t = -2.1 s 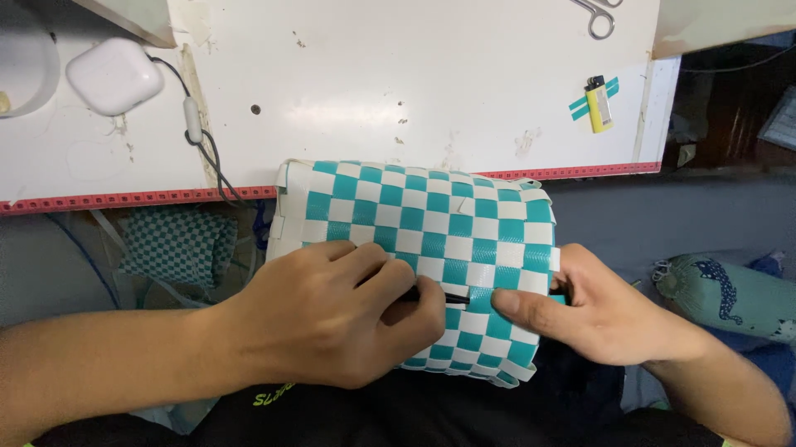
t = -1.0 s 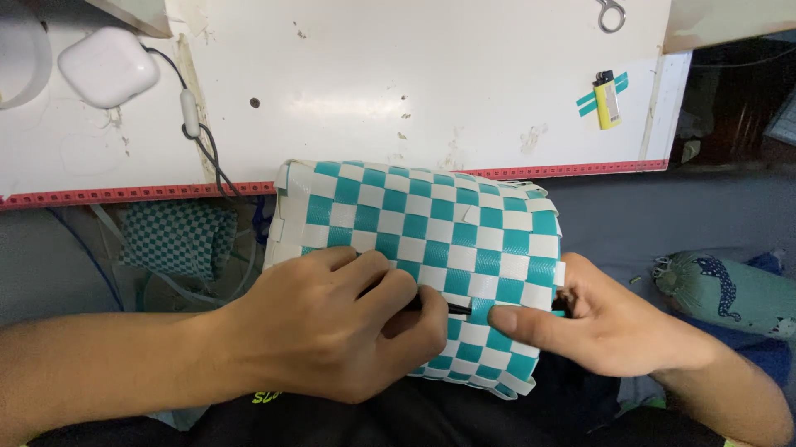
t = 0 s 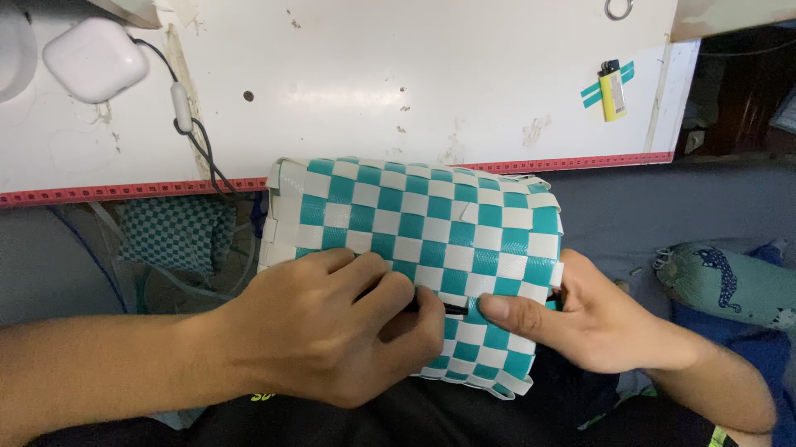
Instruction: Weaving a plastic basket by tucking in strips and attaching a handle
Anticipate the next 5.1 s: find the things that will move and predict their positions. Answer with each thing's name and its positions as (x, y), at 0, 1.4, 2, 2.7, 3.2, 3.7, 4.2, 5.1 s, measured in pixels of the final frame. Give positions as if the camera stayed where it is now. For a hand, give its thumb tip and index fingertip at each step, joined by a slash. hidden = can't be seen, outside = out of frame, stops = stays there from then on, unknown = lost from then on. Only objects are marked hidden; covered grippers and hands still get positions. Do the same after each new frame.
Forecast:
black tweezers: (417, 305) (425, 289) (419, 288) (415, 291) (423, 300) (423, 305) (416, 304) (406, 295)
teal plastic handle strip: (552, 304) (512, 290) (493, 289) (543, 298) (549, 310) (504, 289) (483, 308) (472, 299)
left hand: (444, 331)/(433, 309) (450, 308)/(443, 291) (444, 299)/(435, 292) (443, 310)/(432, 296) (448, 315)/(438, 303) (448, 324)/(439, 311) (441, 316)/(416, 311) (424, 293)/(405, 301)
right hand: (492, 305)/(494, 316) (556, 249)/(563, 299) (529, 247)/(530, 250) (508, 283)/(520, 238) (500, 305)/(501, 321) (518, 292)/(491, 286) (497, 301)/(501, 306) (479, 292)/(492, 308)

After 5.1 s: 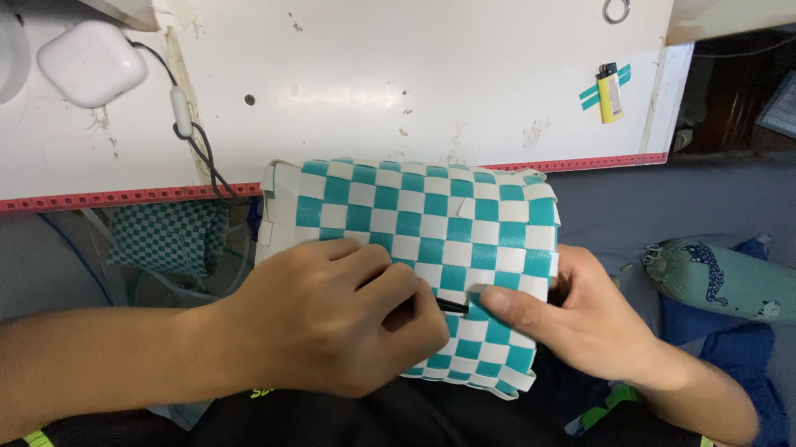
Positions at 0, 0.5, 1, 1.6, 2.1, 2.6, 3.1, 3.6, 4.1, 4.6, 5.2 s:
teal and white woven basket: (412, 261) (417, 264) (420, 265) (424, 272) (434, 267) (439, 268) (449, 275) (451, 277) (450, 289) (493, 251) (509, 16)
black tweezers: (418, 300) (420, 308) (413, 305) (373, 292) (381, 288) (382, 281) (393, 282) (392, 284) (377, 287) (214, 205) (148, 100)
teal plastic handle strip: (480, 302) (602, 332) (597, 320) (546, 306) (555, 302) (618, 290) (568, 302) (629, 304) (647, 313) stops
left hand: (437, 299)/(418, 306) (444, 309)/(426, 314) (426, 319)/(406, 318) (395, 303)/(377, 300) (403, 293)/(382, 296) (412, 297)/(382, 288) (421, 295)/(395, 283) (421, 298)/(396, 283) (391, 293)/(376, 280) (185, 218)/(184, 213) (164, 95)/(139, 82)
right hand: (488, 295)/(500, 310) (568, 328)/(589, 357) (556, 313)/(585, 354) (554, 305)/(565, 344) (562, 306)/(526, 276) (567, 297)/(603, 319) (565, 304)/(580, 346) (584, 310)/(590, 340) (651, 397)/(635, 332) (580, 381)/(607, 321) (476, 217)/(458, 230)

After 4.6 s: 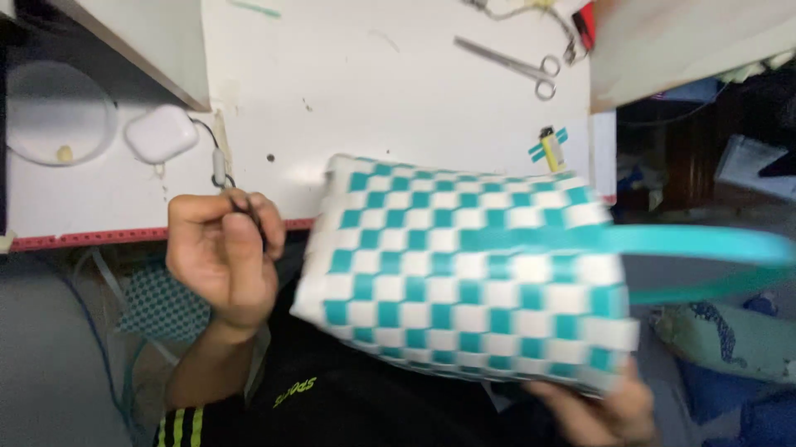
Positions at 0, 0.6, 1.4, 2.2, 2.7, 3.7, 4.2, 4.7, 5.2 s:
teal and white woven basket: (470, 273) (424, 83) (445, 59) (430, 346) (372, 290) (361, 287) stops
black tweezers: (251, 219) (206, 161) (186, 175) stops
teal plastic handle strip: (734, 248) (734, 248) (670, 37) outside (558, 219) (593, 242) stops
left hand: (239, 212)/(234, 217) (219, 155)/(205, 146) (496, 156)/(508, 165) (622, 172)/(615, 207) outside/(459, 317) (406, 435)/(437, 349) (405, 441)/(431, 334) (404, 427)/(444, 327) (400, 428)/(431, 324)
right hand: (555, 381)/(574, 328) (421, 193)/(414, 208) (633, 175)/(652, 125) (628, 332)/(628, 230) (494, 303)/(516, 324) (469, 343)/(441, 332) (465, 337)/(440, 328) (464, 333)/(440, 333) (460, 335)/(442, 335)

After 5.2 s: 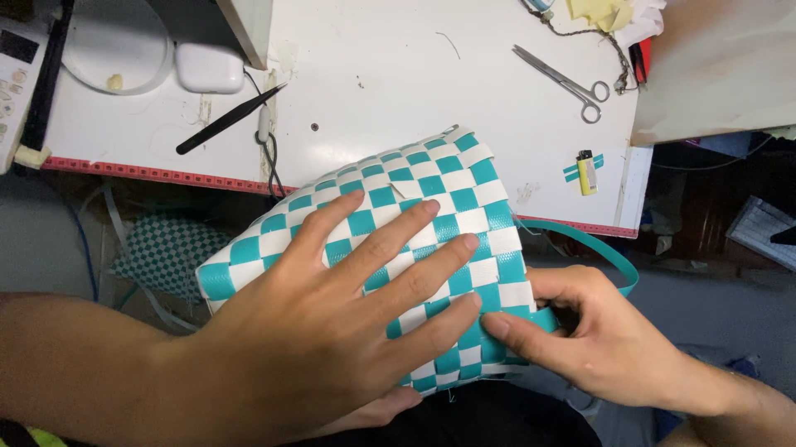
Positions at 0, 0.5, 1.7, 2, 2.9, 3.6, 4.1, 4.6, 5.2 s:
teal and white woven basket: (394, 256) (391, 254) (397, 256) (395, 258) (393, 252) (385, 256) (380, 256) (381, 251) (372, 250)
teal plastic handle strip: (619, 263) (632, 252) (588, 250) (582, 254) (590, 249) (582, 244) (563, 235) (543, 306) (587, 240)
left hand: (409, 402)/(471, 301) (416, 411)/(468, 294) (452, 397)/(479, 326) (438, 393)/(472, 325) (426, 395)/(466, 295) (418, 400)/(465, 292) (417, 400)/(459, 290) (420, 390)/(460, 279) (415, 388)/(451, 275)
right hand: (487, 322)/(465, 320) (532, 316)/(549, 334) (540, 309)/(613, 337) (527, 316)/(598, 339) (522, 326)/(546, 341) (523, 319)/(552, 341) (519, 319)/(568, 328) (520, 318)/(525, 293) (506, 313)/(503, 284)

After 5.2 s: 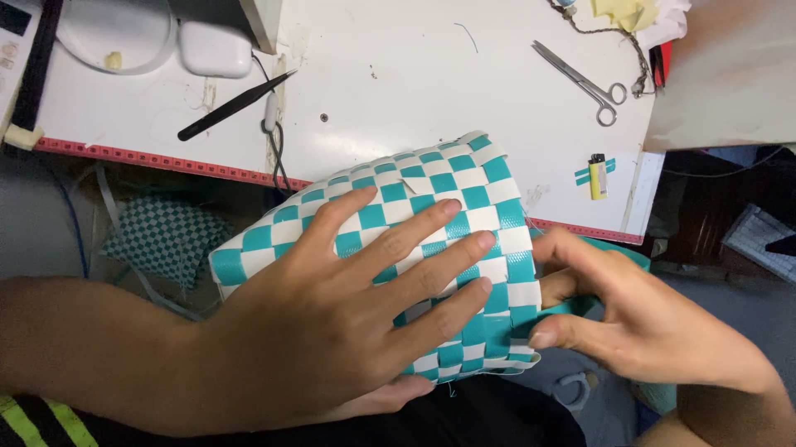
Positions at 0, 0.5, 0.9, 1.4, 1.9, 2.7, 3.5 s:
teal and white woven basket: (400, 257) (401, 261) (410, 261) (491, 382) outside (574, 40) (587, 90)
teal plastic handle strip: (628, 258) (589, 250) (589, 299) outside hidden outside outside
left hand: (434, 399)/(481, 287) (432, 397)/(484, 289) (437, 386)/(488, 289) (465, 429)/(509, 301) unknown
right hand: (530, 325)/(525, 293) (533, 323)/(559, 343) (518, 342)/(538, 328) (603, 399)/(654, 399) (693, 283)/(698, 294) (687, 112)/(684, 117) (735, 166)/outside

